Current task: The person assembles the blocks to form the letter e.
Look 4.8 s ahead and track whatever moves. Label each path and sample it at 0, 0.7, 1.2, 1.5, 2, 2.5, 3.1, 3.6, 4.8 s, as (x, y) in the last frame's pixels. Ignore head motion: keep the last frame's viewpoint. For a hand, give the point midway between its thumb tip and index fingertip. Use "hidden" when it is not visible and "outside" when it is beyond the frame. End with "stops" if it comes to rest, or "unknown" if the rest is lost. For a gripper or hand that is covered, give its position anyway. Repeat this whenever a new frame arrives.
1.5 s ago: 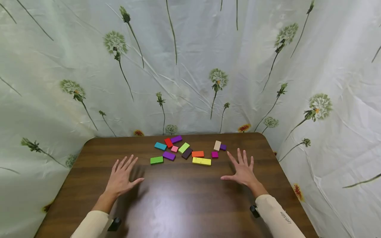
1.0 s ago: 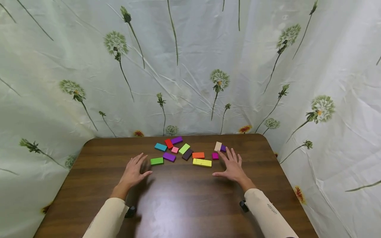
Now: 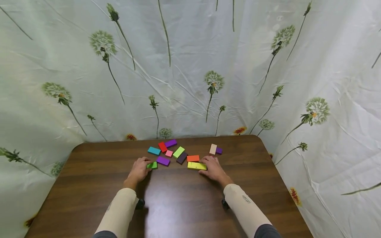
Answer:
long yellow block: (197, 166) (197, 165) (194, 169) (188, 178) (184, 181) stops
green block: (152, 165) (152, 165) (152, 165) (152, 165) (152, 165) (152, 165) (155, 172) (164, 181) (169, 182)
left hand: (149, 167) (149, 167) (149, 166) (149, 166) (149, 167) (149, 167) (152, 172) (161, 183) (166, 184)
right hand: (197, 168) (196, 167) (193, 170) (187, 179) (183, 183) stops

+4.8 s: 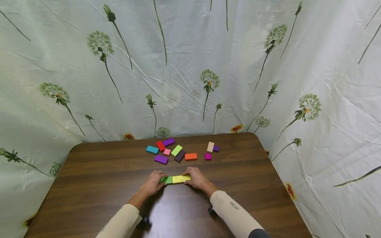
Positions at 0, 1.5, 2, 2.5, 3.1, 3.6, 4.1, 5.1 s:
orange block: (191, 156) (191, 156) (191, 156) (190, 156) (191, 162) (191, 166) stops
right hand: (181, 181) (180, 180) (186, 161) (189, 158) (190, 164) (188, 166) stops

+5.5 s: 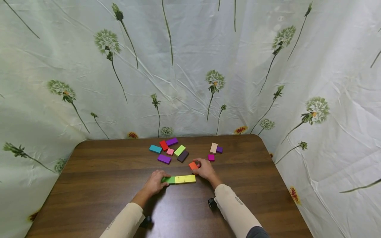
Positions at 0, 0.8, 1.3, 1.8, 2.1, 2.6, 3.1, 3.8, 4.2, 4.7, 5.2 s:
right hand: (191, 167) (183, 157) (182, 157) (182, 161) (183, 161) (183, 161) (183, 162) (182, 160) (169, 160) (164, 161) (170, 159)

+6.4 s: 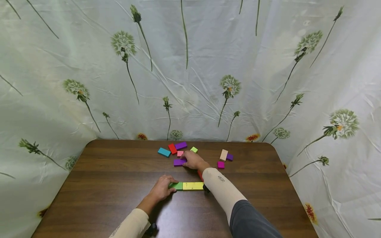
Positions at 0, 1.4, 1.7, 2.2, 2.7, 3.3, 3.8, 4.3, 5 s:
left hand: (175, 188) (175, 188) (175, 188) (175, 188) (175, 188) (175, 188) (175, 188) (173, 176) (165, 155)
right hand: (180, 163) (190, 174) (191, 187) stops

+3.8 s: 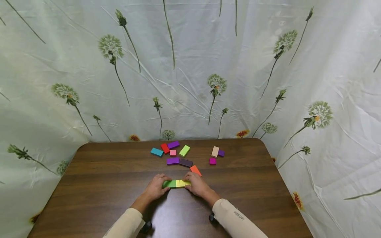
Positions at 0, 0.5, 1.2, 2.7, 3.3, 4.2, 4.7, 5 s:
teal block: (157, 152) (157, 152) (158, 152) (160, 165) stops
left hand: (168, 186) (165, 175) (158, 154) (157, 167) (157, 167) (157, 168) (158, 163) (161, 153)

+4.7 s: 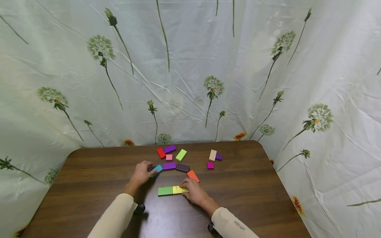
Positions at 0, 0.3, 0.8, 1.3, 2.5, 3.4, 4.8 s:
red block: (161, 153) (161, 153) (162, 153) (155, 150) (144, 185) stops
left hand: (153, 169) (156, 157) (160, 155) (152, 151) (141, 188) stops

